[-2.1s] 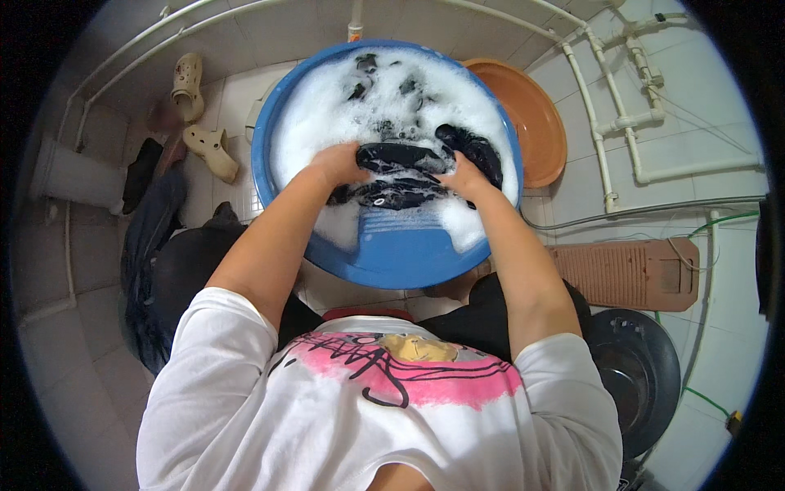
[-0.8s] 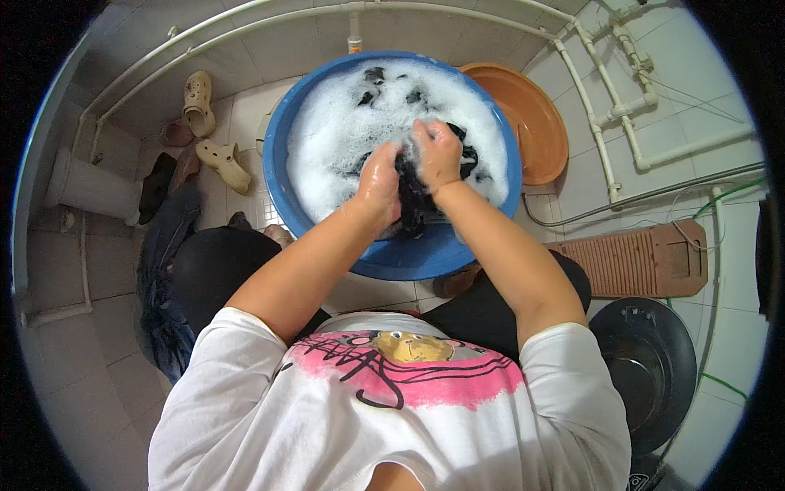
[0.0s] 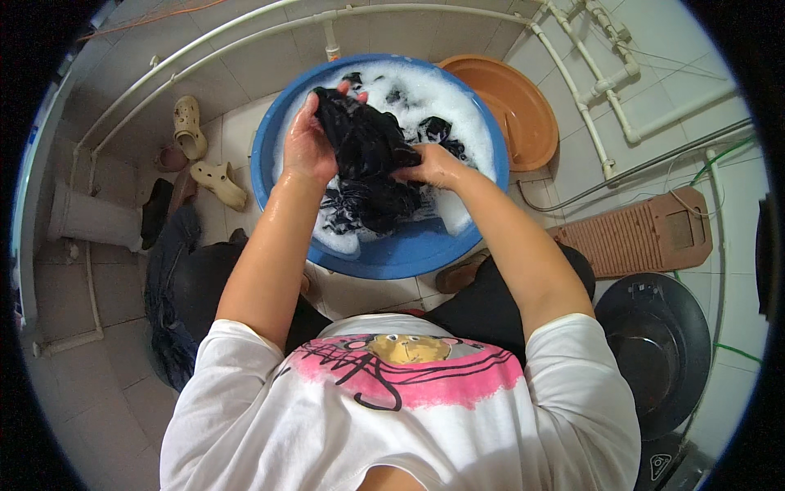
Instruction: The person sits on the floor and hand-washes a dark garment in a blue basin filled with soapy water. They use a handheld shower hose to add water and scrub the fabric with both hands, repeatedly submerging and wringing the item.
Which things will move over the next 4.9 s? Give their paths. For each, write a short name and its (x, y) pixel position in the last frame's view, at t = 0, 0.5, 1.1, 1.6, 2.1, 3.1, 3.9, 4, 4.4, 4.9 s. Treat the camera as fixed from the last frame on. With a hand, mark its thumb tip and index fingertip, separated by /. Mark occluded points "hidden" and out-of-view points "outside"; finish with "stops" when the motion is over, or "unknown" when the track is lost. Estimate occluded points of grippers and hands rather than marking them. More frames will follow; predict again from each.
wet black garment: (368, 160) (399, 202) (394, 168) (391, 188) (385, 160) (397, 173) (392, 193) (389, 192) (379, 186) (385, 171)
left hand: (319, 98)/(347, 92) (373, 141)/(391, 149) (364, 112)/(381, 114) (399, 161)/(395, 140) (346, 107)/(354, 94) (360, 108)/(380, 121) (367, 176)/(361, 182) (375, 179)/(371, 185) (373, 164)/(358, 160) (370, 135)/(376, 129)
right hand: (403, 168)/(402, 151) (373, 156)/(386, 157) (463, 106)/(465, 114) (398, 148)/(407, 148) (444, 136)/(446, 120) (427, 105)/(433, 126) (386, 159)/(395, 149) (391, 166)/(399, 159) (402, 160)/(409, 149) (418, 164)/(419, 153)

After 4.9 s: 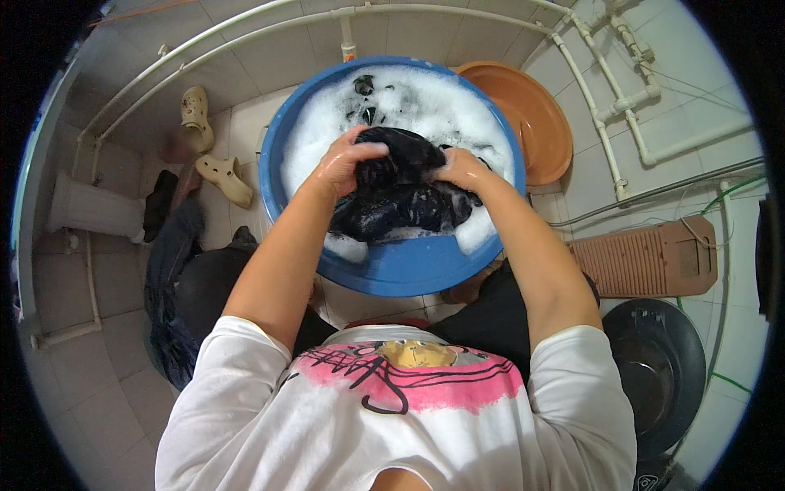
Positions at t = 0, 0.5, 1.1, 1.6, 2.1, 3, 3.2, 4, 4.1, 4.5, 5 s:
wet black garment: (397, 182) (395, 226) (422, 193) (380, 163) (399, 217) (388, 170) (390, 191) (392, 227) (418, 183) (400, 181) (408, 171)
left hand: (384, 146)/(390, 138) (377, 134)/(401, 142) (382, 149)/(389, 155) (343, 92)/(376, 87) (368, 139)/(388, 146) (344, 79)/(368, 85) (346, 118)/(358, 125) (381, 146)/(396, 157) (378, 144)/(394, 156) (395, 117)/(400, 107) (375, 133)/(396, 148)
right hand: (431, 175)/(433, 163) (371, 165)/(395, 162) (368, 172)/(382, 180) (416, 167)/(415, 155) (379, 157)/(395, 154) (411, 165)/(417, 158) (402, 164)/(394, 135) (380, 171)/(387, 176) (365, 189)/(372, 189) (423, 142)/(427, 143) (367, 198)/(368, 180)

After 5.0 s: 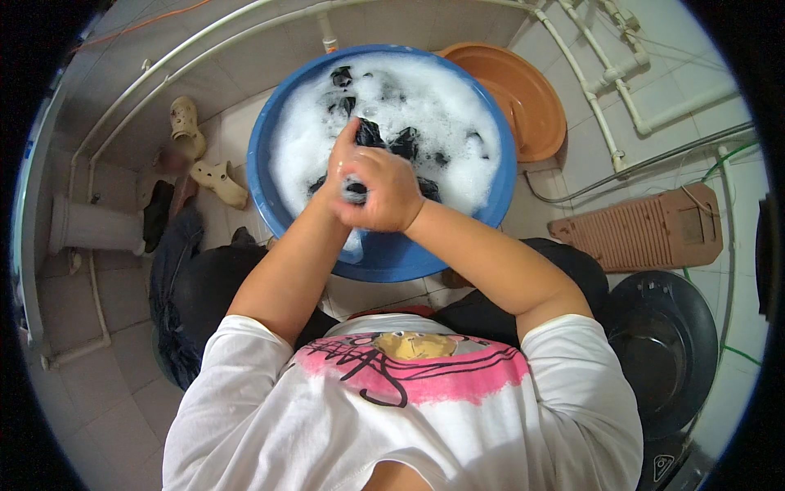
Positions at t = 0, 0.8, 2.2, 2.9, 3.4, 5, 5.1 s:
wet black garment: (392, 153) (352, 156) (337, 163) (366, 146) (356, 172) stops
left hand: (358, 120)/(380, 133) (281, 67)/(273, 65) (363, 134)/(384, 143) (327, 95)/(347, 96) (371, 145)/(385, 146) (366, 141)/(383, 141) (370, 138)/(385, 140)
right hand: (351, 183)/(350, 165) (400, 137)/(409, 132) (361, 151)/(371, 154) (404, 134)/(399, 119) (373, 145)/(383, 151) (367, 157)/(376, 162) (376, 145)/(386, 152)

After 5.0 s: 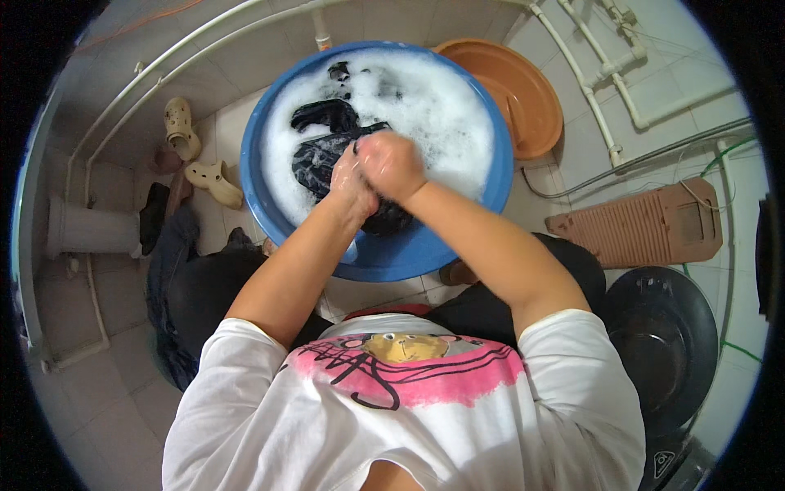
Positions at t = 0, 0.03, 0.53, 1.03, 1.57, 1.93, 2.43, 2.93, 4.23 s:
wet black garment: (350, 172) (351, 172) (381, 172) (369, 177) (366, 171) (364, 168) (350, 168) (358, 161) (363, 168)
left hand: (356, 140)/(373, 140) (361, 137)/(376, 138) (372, 135)/(374, 138) (352, 144)/(335, 141) (352, 144)/(346, 139) (343, 129)/(350, 132) (362, 141)/(376, 144) (334, 102)/(351, 107) (380, 123)/(380, 128)
right hand: (357, 156)/(366, 161) (366, 144)/(377, 151) (438, 122)/(444, 134) (413, 119)/(405, 130) (424, 154)/(430, 141) (375, 142)/(382, 138) (355, 146)/(363, 154) (381, 162)/(398, 151) (387, 112)/(383, 117)

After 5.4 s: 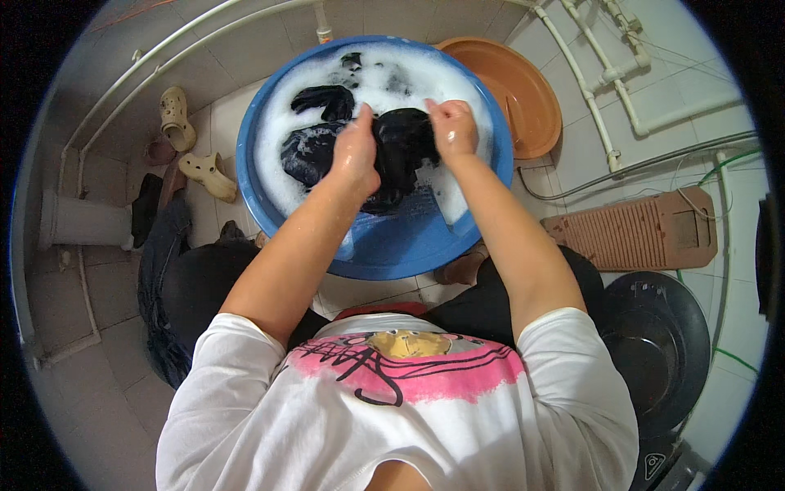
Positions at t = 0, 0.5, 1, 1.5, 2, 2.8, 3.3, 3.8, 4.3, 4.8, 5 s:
wet black garment: (386, 157) (374, 166) (334, 152) (333, 154) (363, 160) (331, 159) (370, 153) (337, 163) (373, 164) (381, 165) (370, 146)
left hand: (366, 108)/(385, 116) (367, 156)/(358, 144) (365, 135)/(377, 132) (357, 120)/(385, 129) (349, 123)/(363, 125) (358, 126)/(372, 135) (351, 107)/(349, 114) (376, 125)/(390, 132) (373, 138)/(371, 119) (360, 179)/(341, 162) (357, 120)/(361, 112)
right hand: (427, 103)/(440, 120) (432, 155)/(442, 148) (336, 171)/(341, 149) (366, 132)/(378, 129) (415, 144)/(429, 146) (351, 148)/(361, 143) (403, 123)/(404, 112) (374, 133)/(386, 135) (440, 121)/(446, 112) (426, 162)/(438, 159) (401, 128)/(404, 113)

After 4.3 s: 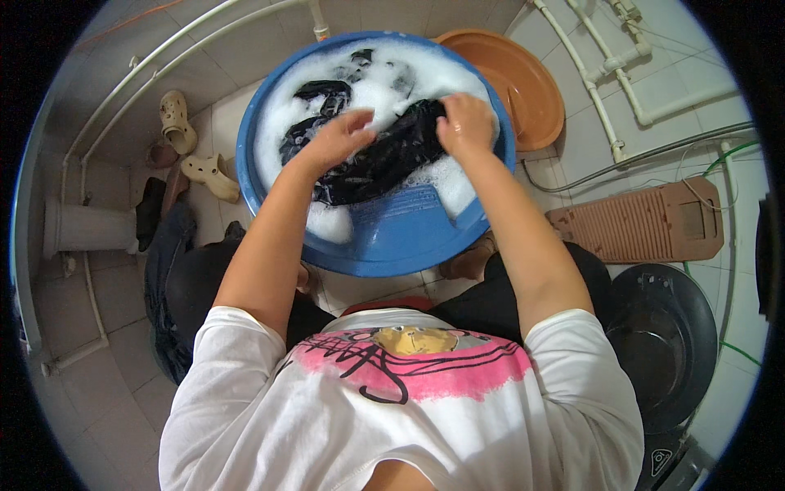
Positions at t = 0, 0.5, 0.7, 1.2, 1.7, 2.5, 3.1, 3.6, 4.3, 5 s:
wet black garment: (374, 160) (383, 160) (371, 142) (388, 165) (401, 145) (363, 145) (387, 160) (391, 160) (368, 147) (359, 174)
left hand: (373, 133)/(371, 115) (361, 175)/(342, 158) (355, 116)/(360, 108) (365, 118)/(381, 124) (411, 180)/(394, 114) (316, 102)/(342, 108) (353, 132)/(360, 141) (339, 135)/(363, 136) (346, 112)/(363, 119) (341, 130)/(355, 135)
right hand: (440, 115)/(446, 105) (428, 156)/(440, 153) (401, 122)/(404, 108) (383, 121)/(392, 128) (433, 104)/(447, 102) (401, 133)/(398, 126) (321, 181)/(332, 178) (329, 158)/(339, 158) (395, 126)/(401, 120) (345, 154)/(355, 141)

